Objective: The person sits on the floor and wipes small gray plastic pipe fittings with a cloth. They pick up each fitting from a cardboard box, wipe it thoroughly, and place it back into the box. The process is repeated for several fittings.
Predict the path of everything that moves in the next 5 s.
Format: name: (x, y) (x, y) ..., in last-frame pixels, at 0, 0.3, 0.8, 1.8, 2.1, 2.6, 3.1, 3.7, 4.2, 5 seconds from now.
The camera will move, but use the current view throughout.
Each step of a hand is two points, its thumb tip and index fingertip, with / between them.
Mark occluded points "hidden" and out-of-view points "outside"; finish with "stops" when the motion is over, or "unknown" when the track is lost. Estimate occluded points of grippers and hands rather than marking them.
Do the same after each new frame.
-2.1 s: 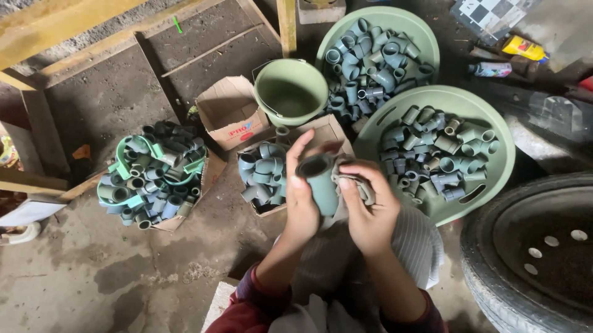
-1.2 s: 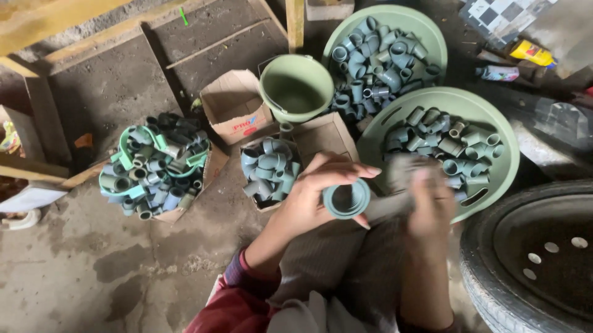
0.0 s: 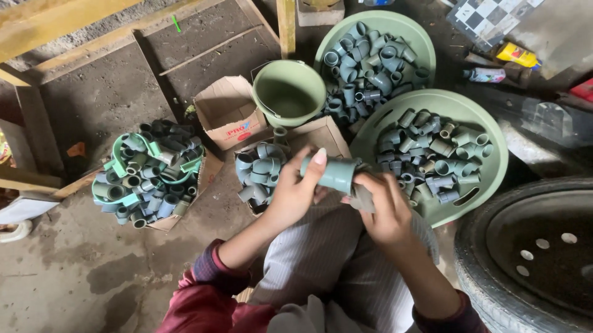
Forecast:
gray wiping cloth: (363, 192) (366, 202) (392, 175) (373, 173) (357, 193) (358, 195) (377, 195) (367, 196) (406, 180) (344, 190)
gray straight pipe coupling: (332, 173) (337, 178) (339, 173) (330, 176) (330, 193) (347, 177) (356, 175) (348, 172) (353, 180) (331, 181)
left hand: (317, 153)/(330, 167) (343, 194)/(332, 159) (339, 191)/(316, 149) (329, 192)/(325, 152) (319, 179)/(338, 159) (335, 175)/(347, 163) (347, 185)/(338, 158) (332, 185)/(331, 147) (341, 203)/(344, 188) (335, 194)/(318, 179)
right hand: (346, 187)/(352, 179) (363, 189)/(355, 186) (375, 193)/(380, 186) (385, 163)/(380, 147) (349, 194)/(351, 179) (354, 177)/(365, 174) (377, 190)/(404, 177) (362, 188)/(398, 186) (439, 162)/(453, 158) (343, 176)/(344, 155)

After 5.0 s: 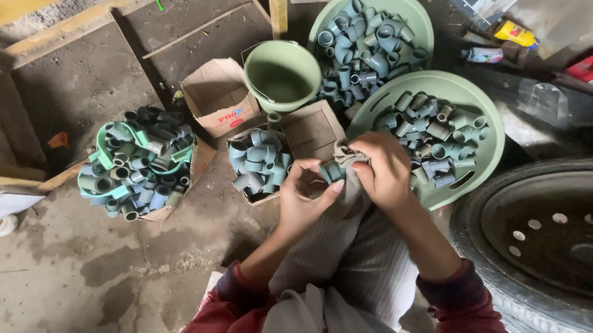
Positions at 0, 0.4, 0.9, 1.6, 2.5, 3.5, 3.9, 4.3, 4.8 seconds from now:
gray wiping cloth: (350, 180) (342, 145) (271, 127) hidden (409, 188) (441, 167) (457, 165) (356, 156) (351, 182)
gray straight pipe coupling: (335, 170) (276, 127) (246, 129) (263, 140) hidden hidden hidden hidden hidden
gray pipe tee fitting: (387, 122) (387, 122) (387, 122) (387, 122) (387, 122) (401, 100) (358, 104) (323, 119) (340, 139)
left hand: (339, 183)/(322, 168) (273, 143)/(253, 124) (242, 135)/(233, 124) (240, 131)/(239, 124) (380, 138)/(382, 135) (395, 119)/(395, 82) (346, 108)/(361, 101) (306, 120)/(332, 99) (316, 149)/(326, 101)
right hand: (351, 165)/(350, 143) (322, 119)/(321, 99) (260, 130)/(260, 126) (250, 124)/(246, 124) (397, 172)/(404, 168) (455, 152)/(471, 133) (483, 144)/(539, 138) (351, 175)/(353, 152) (362, 163)/(356, 155)

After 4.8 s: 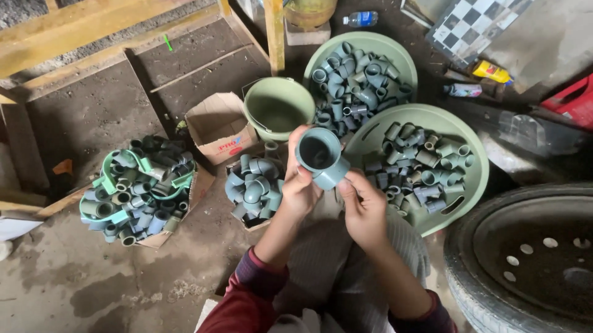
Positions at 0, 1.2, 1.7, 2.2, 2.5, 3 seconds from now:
gray wiping cloth: (334, 199) (312, 192) (313, 198) (323, 188) (326, 201) (426, 188)
gray pipe tee fitting: (322, 159) (314, 194) (316, 198) (321, 174) (320, 182) (292, 157)
left hand: (299, 167)/(308, 126) (278, 168)/(308, 174) (280, 173)/(307, 179) (272, 151)/(316, 145) (312, 195)/(313, 153) (241, 142)/(286, 134)
right hand: (343, 181)/(338, 174) (348, 204)/(358, 168) (341, 201)/(368, 177) (343, 187)/(369, 154) (345, 191)/(373, 157) (442, 168)/(435, 153)

